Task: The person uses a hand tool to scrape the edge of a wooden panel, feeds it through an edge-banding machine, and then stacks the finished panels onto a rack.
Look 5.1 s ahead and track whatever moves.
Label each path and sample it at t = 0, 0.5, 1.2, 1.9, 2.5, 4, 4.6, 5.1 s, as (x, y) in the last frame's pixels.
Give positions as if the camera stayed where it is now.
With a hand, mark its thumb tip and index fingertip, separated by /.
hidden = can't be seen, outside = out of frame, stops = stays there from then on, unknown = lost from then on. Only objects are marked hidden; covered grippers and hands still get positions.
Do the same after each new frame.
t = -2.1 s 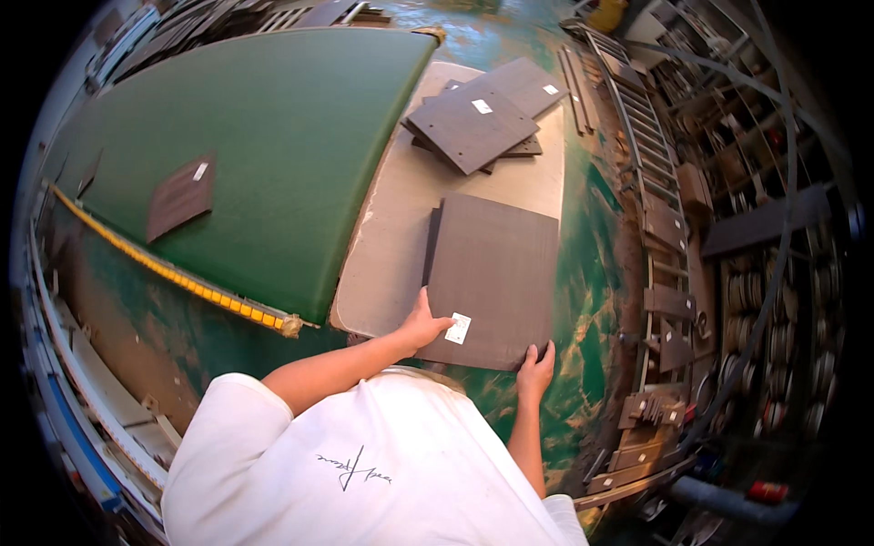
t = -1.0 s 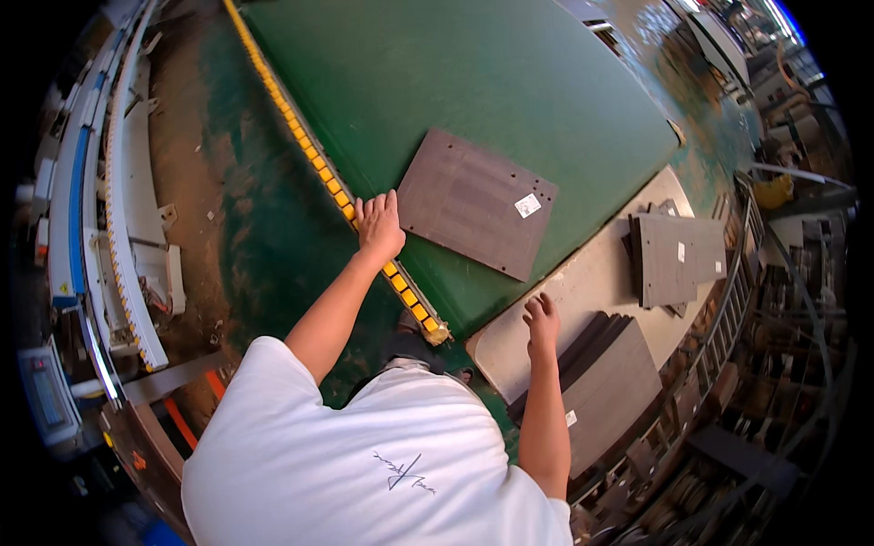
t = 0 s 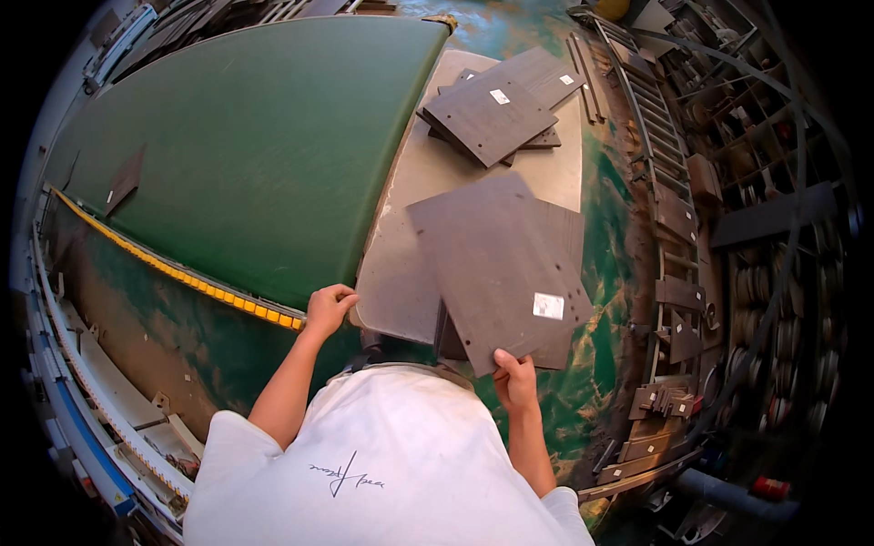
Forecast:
brown drilled panel with white label: (497, 270) (516, 267) (516, 267) (516, 267) (516, 267) hidden hidden hidden
brown drilled panel with white label: (124, 180) (124, 180) (124, 180) (124, 180) (124, 180) (517, 270) (516, 267) (510, 262)
left hand: (356, 299)/(353, 296) (323, 380)/(323, 378) (236, 315)/(224, 313) (182, 261)/(173, 253) (218, 271)/(217, 276) (470, 270)/(439, 232) (498, 279)/(473, 243) (256, 266)/(257, 263)
right hand: (502, 347)/(500, 334) (501, 331)/(495, 332) (470, 261)/(470, 242) (453, 252)/(459, 238) (373, 258)/(375, 253) (538, 333)/(531, 336) (567, 303)/(582, 296) (569, 299)/(582, 305)

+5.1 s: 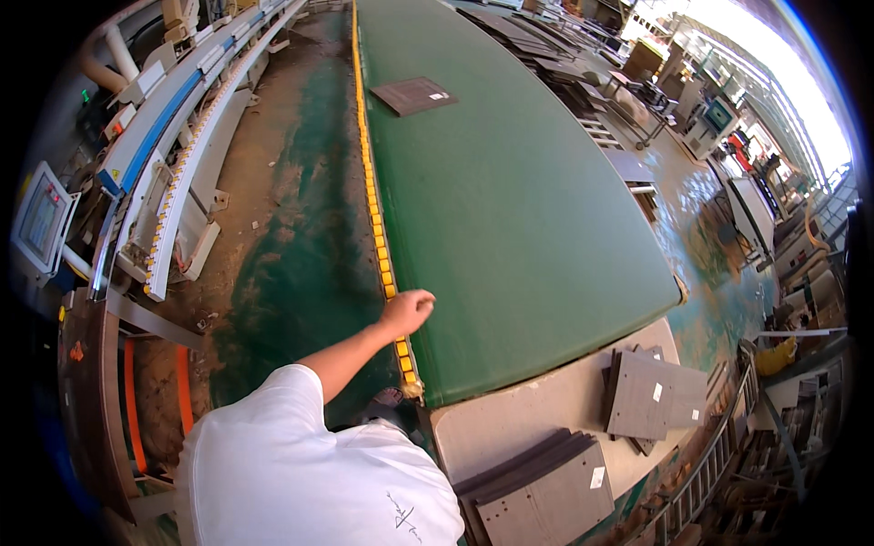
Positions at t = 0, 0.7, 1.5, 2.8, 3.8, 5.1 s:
stack of square brown panels: (535, 494) (535, 494) (535, 494) (535, 494) (535, 494) (508, 535)
brown panel with torn sticker: (414, 96) (414, 96) (414, 96) (518, 372) (540, 510) (513, 540)
left hand: (431, 303)/(431, 300) (421, 310)/(421, 311) (421, 282)/(421, 270) (465, 322)/(465, 328) (454, 425)/(453, 421) (431, 533)/(447, 525)
right hand: outside (474, 432)/(498, 416) (445, 449)/(478, 432) (505, 428)/(487, 436) outside (562, 525)/(546, 531)

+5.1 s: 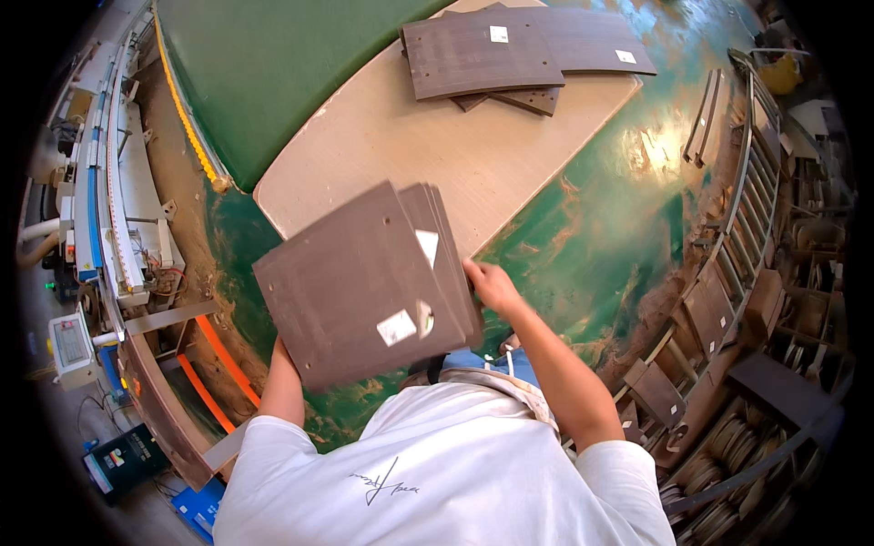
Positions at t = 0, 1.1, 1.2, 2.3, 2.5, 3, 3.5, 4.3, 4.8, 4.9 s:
stack of square brown panels: (376, 287) (653, 223) (661, 220) (730, 60) (695, 13) outside outside outside outside outside
brown panel with torn sticker: (355, 287) (662, 224) (669, 220) (733, 60) (698, 12) outside outside outside outside outside
left hand: (294, 309)/(317, 297) (580, 182)/(587, 191) (594, 172)/(600, 182) (687, 27)/(693, 39) outside outside outside outside outside outside
right hand: (466, 259)/(469, 278) (694, 210)/(673, 210) (700, 213)/(681, 212) unknown

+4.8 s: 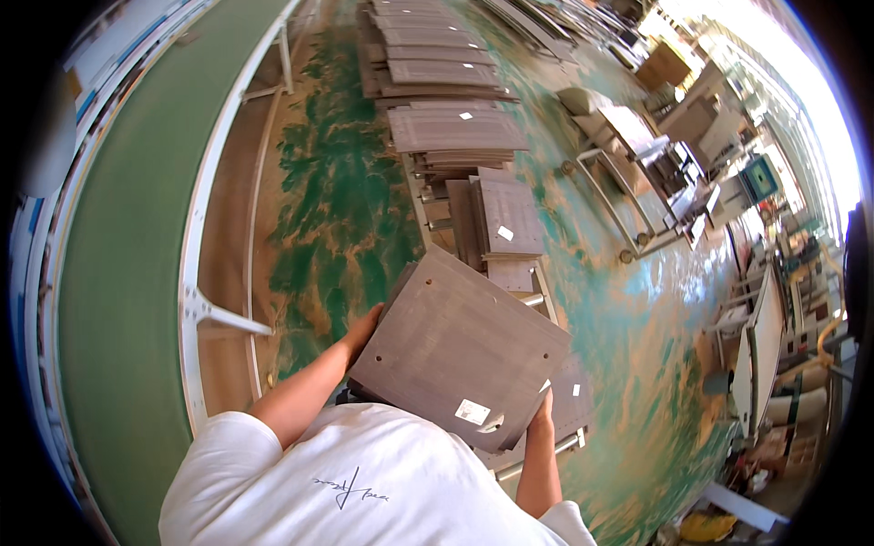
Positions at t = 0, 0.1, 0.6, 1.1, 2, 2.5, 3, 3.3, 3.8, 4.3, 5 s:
stack of square brown panels: (457, 351) (464, 325) (503, 223) (522, 194) (518, 200) hidden hidden hidden hidden hidden hidden
brown panel with torn sticker: (460, 349) (467, 320) (508, 210) (527, 183) (526, 183) hidden hidden hidden hidden hidden hidden
left hand: (385, 306)/(406, 315) (393, 281)/(411, 295) (427, 216)/(439, 230) (465, 198)/(462, 213) (408, 305)/(390, 301) (458, 433)/(455, 427) outside/(472, 545) outside outside outside outside
right hand: (540, 372)/(523, 366) (545, 356)/(528, 350) (562, 241)/(536, 251) (560, 202)/(550, 214) (331, 502)/(322, 495) (321, 495)/(320, 493) outside outside outside outside unknown

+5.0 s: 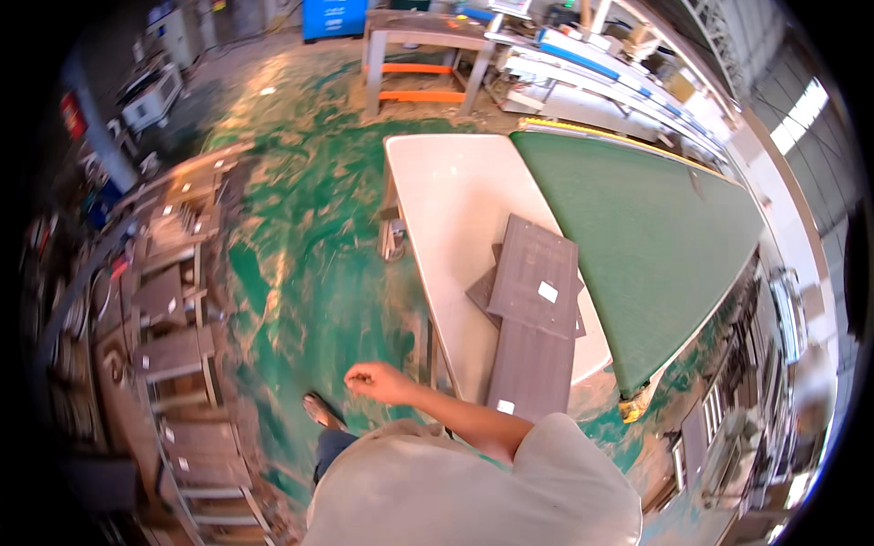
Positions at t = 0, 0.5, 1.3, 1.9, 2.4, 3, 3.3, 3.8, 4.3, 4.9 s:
long narrow brown board: hidden (661, 160) (661, 160) (661, 160) (661, 160) (642, 171) (633, 186) (618, 157) (597, 99) (491, 44)
left hand: (320, 495)/(310, 488) (212, 293)/(210, 292) (268, 179)/(269, 181) (364, 91)/(364, 94) (403, 103)/(401, 105) (497, 86)/(493, 88) (496, 90)/(490, 91) (510, 104)/(504, 105) (498, 73)/(495, 80) (470, 40)/(467, 44)
right hand: (351, 383)/(350, 380) (340, 270)/(341, 275) (392, 138)/(393, 141) (452, 109)/(454, 113) (536, 110)/(537, 113) (634, 170)/(641, 177) (628, 182)/(647, 195) (623, 164)/(628, 172) (597, 75)/(595, 78) (502, 48)/(501, 50)

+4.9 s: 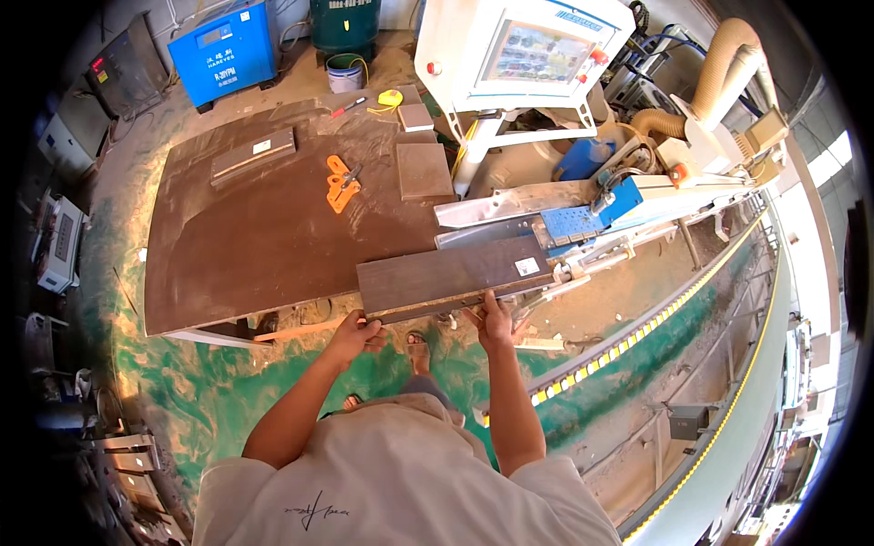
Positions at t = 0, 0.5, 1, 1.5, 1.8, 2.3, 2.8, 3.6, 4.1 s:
long narrow brown board: (455, 277) (488, 243) (543, 229) (575, 227) hidden hidden hidden hidden hidden
left hand: (378, 322)/(375, 318) (396, 321)/(380, 300) (471, 291)/(474, 268) (521, 273)/(521, 252) (529, 319)/(535, 302) (381, 473)/(382, 466) (330, 541)/(334, 534) outside outside
right hand: (488, 293)/(485, 287) (515, 282)/(537, 277) (567, 268)/(581, 263) (588, 295)/(595, 288) (484, 510)/(488, 505) (270, 513)/(265, 507) outside outside unknown

